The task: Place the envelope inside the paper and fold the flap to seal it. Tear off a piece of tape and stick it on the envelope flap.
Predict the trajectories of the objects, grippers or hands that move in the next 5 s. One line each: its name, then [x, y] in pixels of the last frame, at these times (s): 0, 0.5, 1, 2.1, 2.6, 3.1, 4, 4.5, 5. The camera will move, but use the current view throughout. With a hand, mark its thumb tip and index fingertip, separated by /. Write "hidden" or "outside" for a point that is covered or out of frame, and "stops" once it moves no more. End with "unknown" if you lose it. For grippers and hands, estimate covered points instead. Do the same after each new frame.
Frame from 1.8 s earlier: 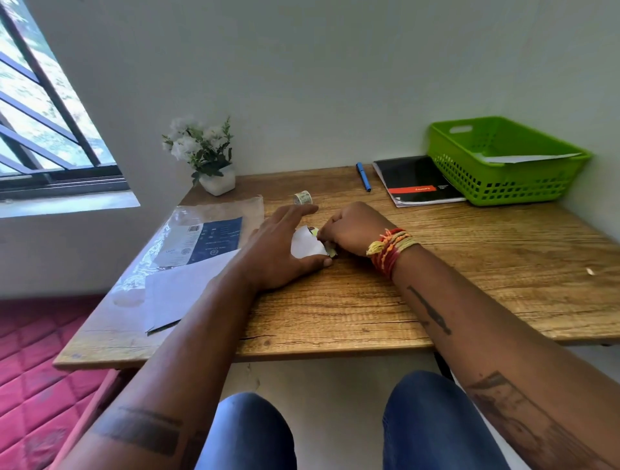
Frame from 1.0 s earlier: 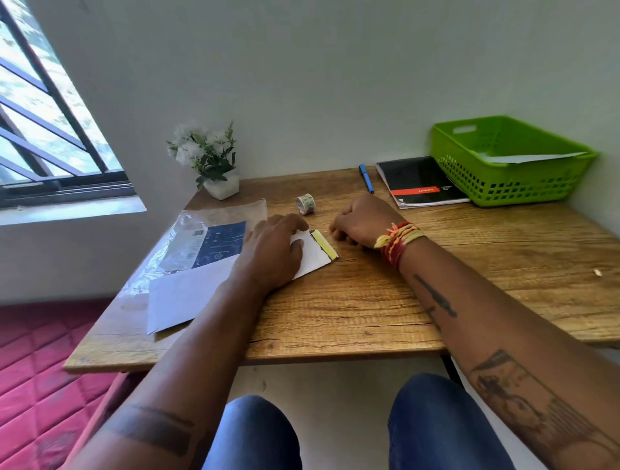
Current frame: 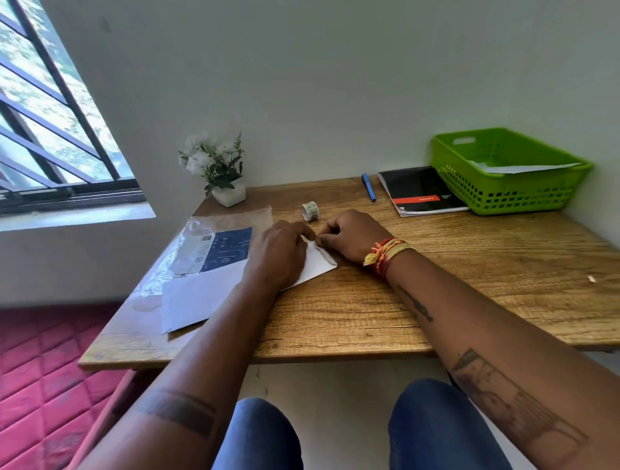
white envelope: [228, 280] [228, 281] [231, 277] [429, 159] [357, 262] [361, 267] [344, 268] stops
small patterned tape roll: [310, 210] [310, 210] [310, 210] [310, 210] [310, 210] [310, 210] [340, 205] [341, 186] [345, 184]
left hand: [302, 238]/[314, 233] [322, 241]/[315, 236] [320, 234]/[299, 234] [335, 156]/[336, 171] [286, 250]/[274, 249] [350, 267]/[343, 241] [315, 202]/[322, 195] [348, 200]/[342, 175] [352, 198]/[344, 185]
right hand: [316, 238]/[318, 242] [324, 259]/[335, 251] [327, 263]/[335, 255] [336, 224]/[344, 164] [342, 281]/[342, 266] [374, 267]/[373, 240] [339, 208]/[345, 195] [350, 186]/[344, 180] [349, 189]/[346, 177]

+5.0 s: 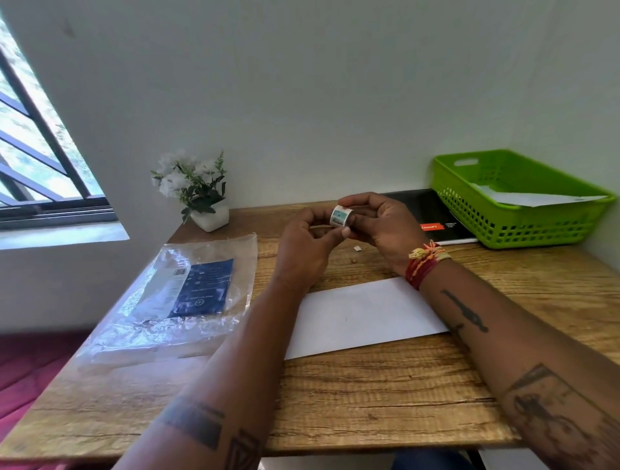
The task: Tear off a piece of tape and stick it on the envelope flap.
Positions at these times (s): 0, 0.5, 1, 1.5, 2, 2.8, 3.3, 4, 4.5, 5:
left hand: [348, 231]/[339, 214] [344, 224]/[347, 212] [342, 225]/[345, 212] [340, 219]/[342, 213] [345, 222]/[344, 215] [340, 222]/[342, 213] [342, 216]/[345, 211] [335, 229]/[342, 209] [346, 222]/[349, 209] [343, 214]/[348, 207]
right hand: [345, 219]/[342, 205] [348, 214]/[344, 213] [350, 205]/[346, 226] [350, 204]/[344, 226] [349, 213]/[345, 207] [348, 207]/[345, 200] [350, 211]/[342, 199] [347, 209]/[340, 203] [351, 209]/[342, 197] [349, 211]/[339, 198]

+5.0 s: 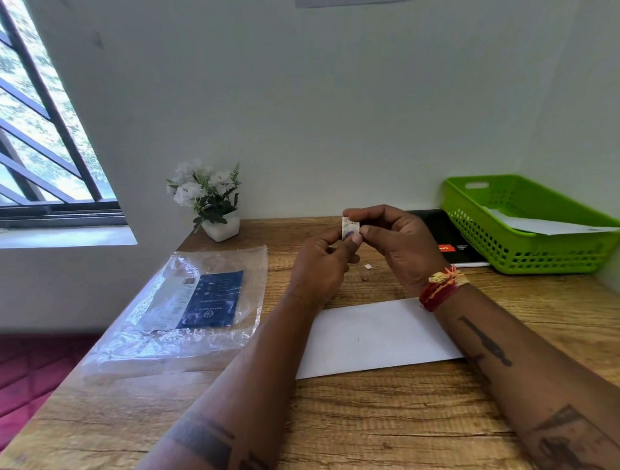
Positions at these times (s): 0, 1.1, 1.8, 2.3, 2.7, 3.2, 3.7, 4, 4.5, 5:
small patterned tape roll: [351, 228] [346, 225] [345, 226] [344, 231] [344, 233] [349, 235] [346, 235] [344, 237] [345, 238] [351, 248]
left hand: [358, 232]/[364, 225] [346, 242]/[358, 225] [347, 235]/[353, 225] [351, 240]/[354, 242] [350, 242]/[354, 243] [349, 244]/[355, 243] [350, 244]/[354, 244] [350, 247]/[353, 245] [350, 244]/[354, 245] [356, 254]/[363, 257]
right hand: [363, 229]/[354, 216] [351, 237]/[350, 221] [353, 227]/[345, 214] [356, 234]/[352, 228] [355, 236]/[350, 228] [356, 238]/[351, 225] [357, 238]/[354, 230] [356, 242]/[355, 239] [356, 241]/[355, 235] [360, 243]/[354, 241]

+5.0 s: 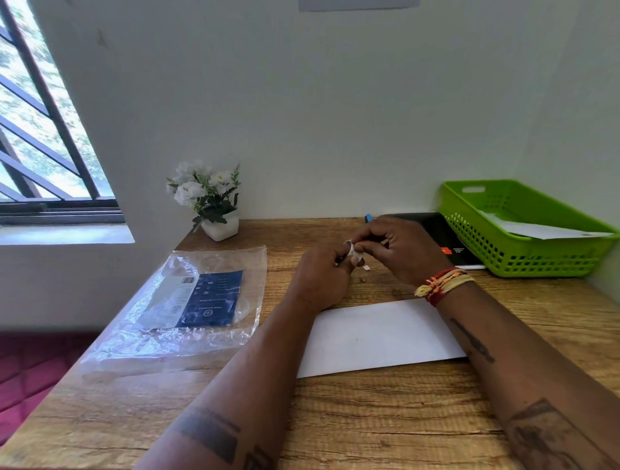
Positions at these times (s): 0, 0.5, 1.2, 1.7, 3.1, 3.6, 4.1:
small piece of patterned tape: hidden [357, 245] [360, 245] [360, 236] [432, 269] [434, 303] hidden
left hand: [355, 255]/[362, 258] [351, 248]/[357, 259] [353, 246]/[355, 260] [350, 228]/[349, 239] [359, 256]/[363, 255] stops
right hand: [359, 245]/[354, 242] [363, 236]/[362, 233] [365, 239]/[365, 239] [364, 235]/[365, 238] [435, 269]/[435, 249] [438, 294]/[455, 287] [440, 299]/[445, 302]

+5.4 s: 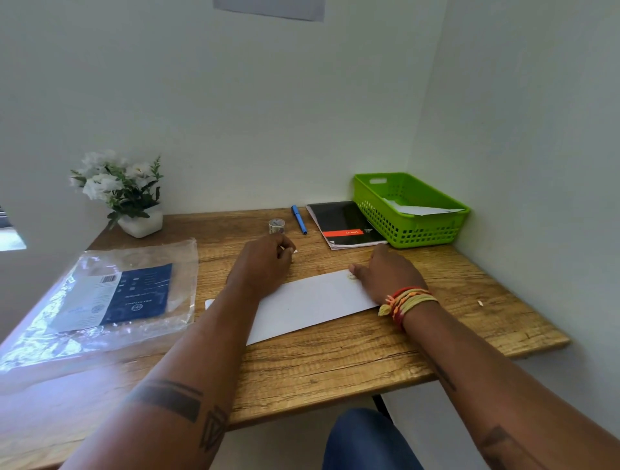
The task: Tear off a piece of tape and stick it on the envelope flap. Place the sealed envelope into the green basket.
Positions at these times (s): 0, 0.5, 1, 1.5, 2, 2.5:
white envelope: [298, 304] [298, 304] [298, 304] [298, 304] [301, 304] [438, 195]
left hand: [289, 246]/[294, 245] [287, 246]/[293, 246] [291, 247]/[295, 247] [317, 252]/[305, 265] [334, 285]/[321, 274] [399, 225]/[391, 200]
right hand: [353, 264]/[378, 256] [362, 265]/[378, 260] [362, 268]/[377, 264] [361, 261]/[379, 251] [349, 258]/[361, 262] [461, 227]/[464, 222]

